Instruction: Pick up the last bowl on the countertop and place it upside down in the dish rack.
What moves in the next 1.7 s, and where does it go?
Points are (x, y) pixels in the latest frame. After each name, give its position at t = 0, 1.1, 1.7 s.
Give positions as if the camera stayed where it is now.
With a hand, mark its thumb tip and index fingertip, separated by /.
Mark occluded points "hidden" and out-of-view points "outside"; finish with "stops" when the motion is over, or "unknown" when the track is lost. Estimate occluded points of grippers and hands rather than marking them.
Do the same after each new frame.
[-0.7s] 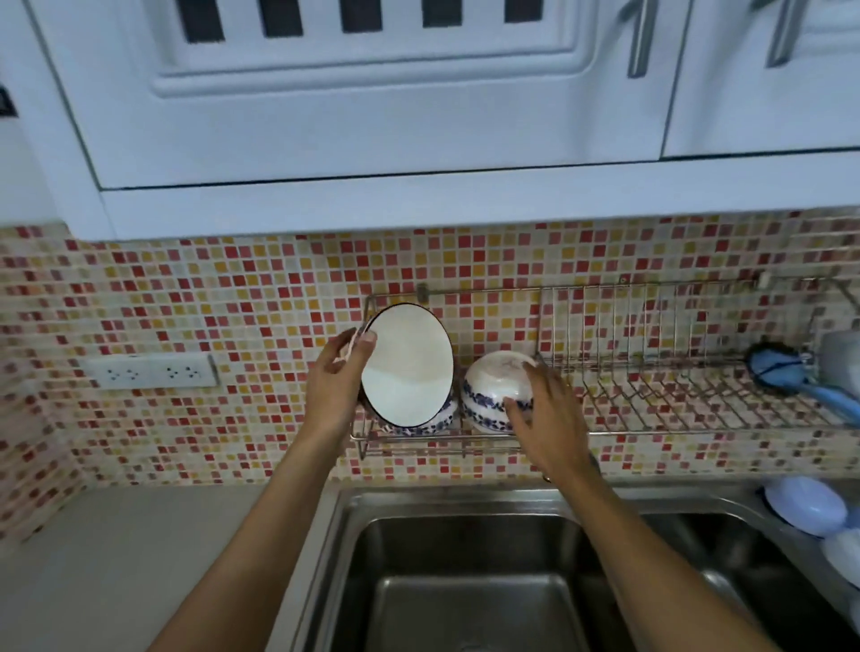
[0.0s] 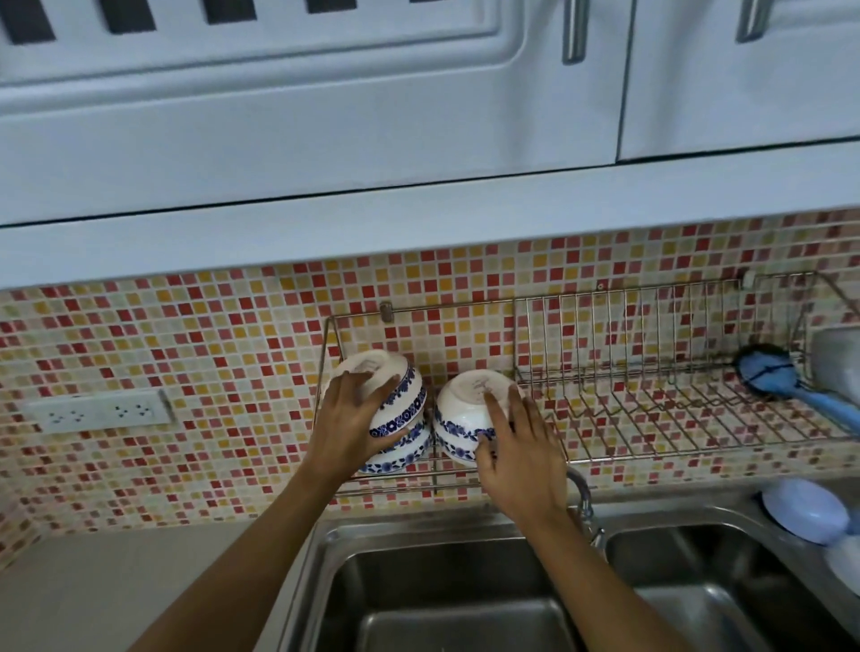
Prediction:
white bowl with blue floral pattern: (379, 394) (382, 415) (379, 415)
left hand: (404, 433)/(389, 377) (408, 456)/(404, 404) (384, 431)/(371, 391)

